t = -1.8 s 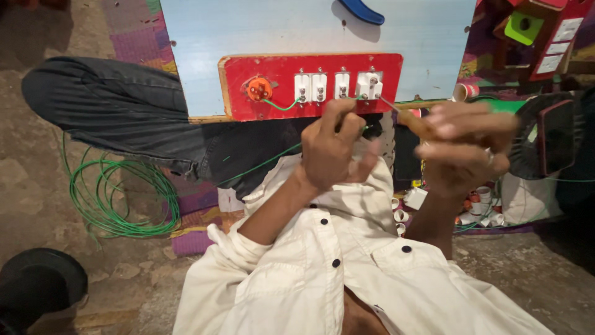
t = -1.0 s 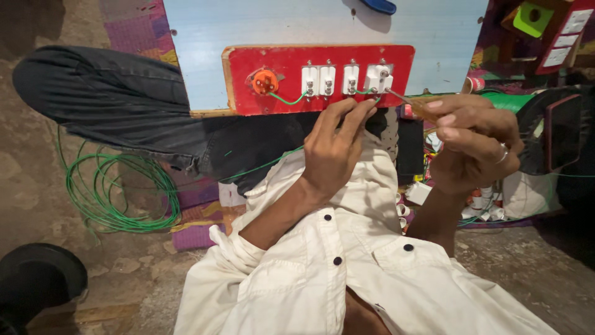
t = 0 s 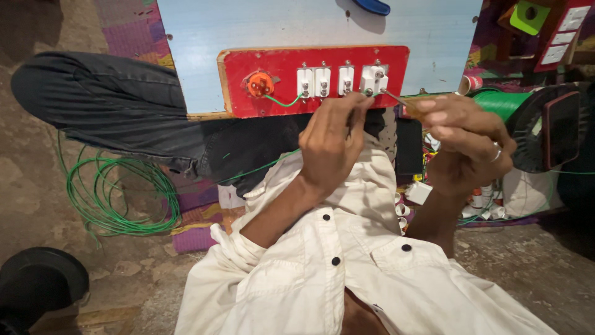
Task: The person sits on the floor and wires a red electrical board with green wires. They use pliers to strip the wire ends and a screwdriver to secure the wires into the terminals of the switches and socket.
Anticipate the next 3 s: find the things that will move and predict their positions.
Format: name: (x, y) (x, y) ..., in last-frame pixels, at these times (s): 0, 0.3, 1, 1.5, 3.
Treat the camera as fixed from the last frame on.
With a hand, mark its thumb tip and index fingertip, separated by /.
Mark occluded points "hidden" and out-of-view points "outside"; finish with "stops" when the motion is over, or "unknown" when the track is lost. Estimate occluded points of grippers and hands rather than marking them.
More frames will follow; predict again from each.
yellow-handled screwdriver: (414, 108) (423, 107) (424, 107) (475, 30) (291, 26)
red switchboard with orange holder and exposed terminals: (314, 81) (317, 79) (316, 79) (323, 78) (327, 88)
light blue work table: (318, 26) (318, 26) (318, 26) (318, 26) outside
long green wire: (279, 160) (283, 149) (283, 141) (284, 139) (316, 147)
left hand: (366, 104)/(361, 96) (370, 107)/(382, 83) (379, 104)/(390, 79) (393, 94)/(386, 82) (141, 23)/(171, 19)
right hand: (438, 130)/(436, 127) (424, 121)/(443, 128) (454, 112)/(446, 97) (504, 35)/(552, 29) outside

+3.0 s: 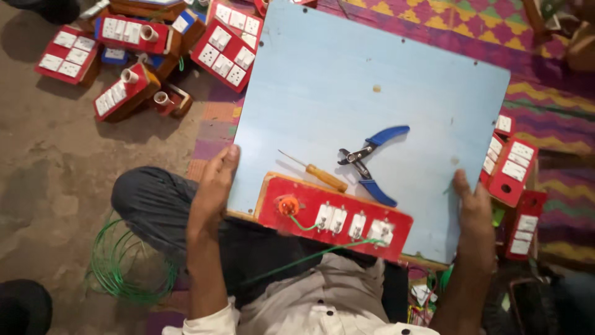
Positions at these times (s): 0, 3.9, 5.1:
light blue work table: (364, 128) (307, 121) (340, 113)
left hand: (233, 148)/(247, 149) (116, 241)/(99, 259) (303, 0)/outside
right hand: (461, 175)/(451, 177) outside (327, 99)/(334, 86)

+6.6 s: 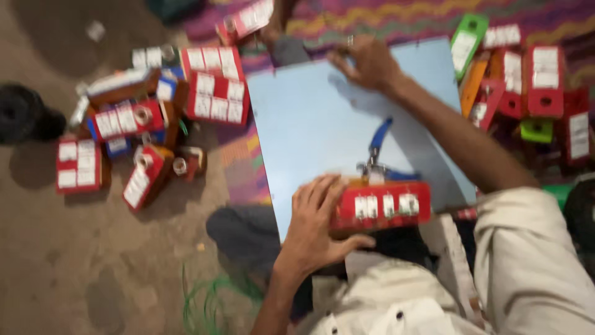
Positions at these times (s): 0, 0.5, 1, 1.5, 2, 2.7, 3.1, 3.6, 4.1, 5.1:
blue-handled wire stripper pliers: (379, 163) (379, 163) (420, 136) (441, 203) (435, 198) (345, 249) (344, 251) (384, 273) (426, 257) (456, 249)
light blue work table: (361, 144) (371, 157) stops
long green wire: (214, 302) (214, 302) (386, 223) (415, 247) (333, 217) (328, 221) (338, 230) (359, 253) (369, 252) (409, 228)
left hand: (367, 240)/(343, 185) (368, 230)/(347, 194) (384, 235)/(372, 218) (409, 281)/(412, 261) (325, 224)/(324, 214) (326, 234)/(319, 230) (316, 237)/(310, 233) (363, 281)/(352, 283) (368, 249)/(361, 250) (417, 227)/(404, 218)
right hand: (319, 55)/(329, 53) (361, 145)/(347, 124) (409, 149)/(426, 108) (423, 191)/(432, 174) (424, 187)/(427, 174) (333, 261)/(328, 246) (331, 262)/(330, 248) (373, 278)/(371, 259) (408, 261)/(409, 234) (436, 230)/(442, 212)

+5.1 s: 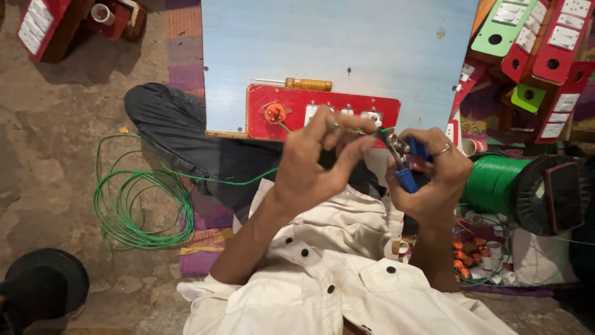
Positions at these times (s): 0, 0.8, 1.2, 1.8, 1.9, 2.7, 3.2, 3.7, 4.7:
blue-handled wire stripper pliers: (404, 158) (338, 54) stops
long green wire: (358, 131) (316, 130) (354, 116) (326, 126) (326, 124) (352, 157) (353, 156) (351, 158) (332, 155)
left hand: (368, 144)/(357, 128) (297, 112)/(316, 116) (309, 118)/(321, 120) (318, 123)/(322, 118) (323, 129)/(322, 117) (338, 160)/(353, 150) (332, 168)/(345, 151) (330, 175)/(343, 149) (309, 170)/(322, 146)
right hand: (388, 156)/(402, 136) (352, 89)/(370, 54) (354, 120)/(357, 111) (336, 127)/(340, 125) (334, 127)/(339, 126) (387, 159)/(359, 161) (391, 161)/(400, 159) (361, 166)/(356, 149) (347, 162)/(345, 151)

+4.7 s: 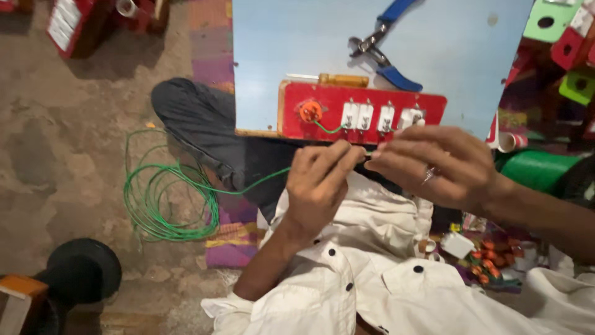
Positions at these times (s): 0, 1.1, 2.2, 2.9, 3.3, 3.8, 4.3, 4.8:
yellow-handled screwdriver: (331, 79) (331, 79) (388, 89) hidden hidden hidden (366, 121) (370, 134)
long green wire: (367, 156) (372, 151) (331, 139) (263, 186) (262, 187) (260, 189) (322, 132) (347, 162)
left hand: (342, 171)/(357, 147) (346, 164)/(357, 148) (326, 129)/(311, 113) (304, 126)/(290, 106) (312, 115)/(288, 104) (317, 112)/(295, 99) (315, 111)/(296, 100) (320, 179)/(337, 161)
right hand: (384, 164)/(383, 153) (384, 141)/(398, 164) (384, 100)/(411, 73) (309, 139)/(311, 119) (312, 148)/(300, 134) (304, 137)/(289, 139) (366, 127)/(373, 90) (350, 164)/(345, 132)

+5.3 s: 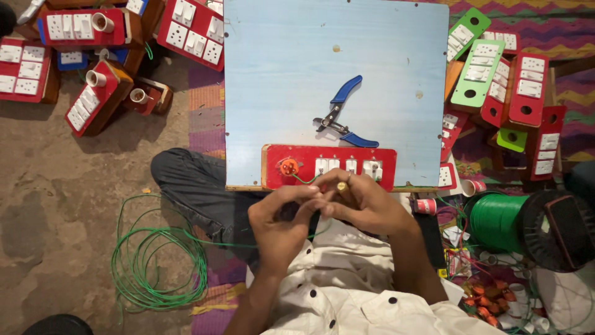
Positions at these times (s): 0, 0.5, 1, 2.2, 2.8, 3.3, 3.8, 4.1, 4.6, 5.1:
yellow-handled screwdriver: (342, 189) (349, 190) (335, 189) hidden (325, 177) (325, 185) (317, 192) hidden hidden hidden
long green wire: (321, 221) (320, 215) (304, 176) (302, 171) (298, 168) (300, 169) (298, 169) (307, 179) (306, 194) (245, 248)
left hand: (320, 198)/(313, 188) (272, 162)/(265, 159) (293, 175)/(280, 154) (293, 172)/(282, 161) (297, 169)/(287, 158) (298, 175)/(287, 159) (296, 177)/(279, 154) (290, 180)/(275, 156) (296, 170)/(278, 158) (295, 178)/(273, 163)
right hand: (321, 208)/(312, 187) (321, 181)/(325, 170) (313, 182)/(315, 172) (305, 175)/(310, 165) (307, 175)/(309, 164) (307, 176)/(308, 165) (308, 177)/(302, 165) (326, 154)/(328, 120) (308, 167)/(313, 161) (288, 182)/(278, 173)

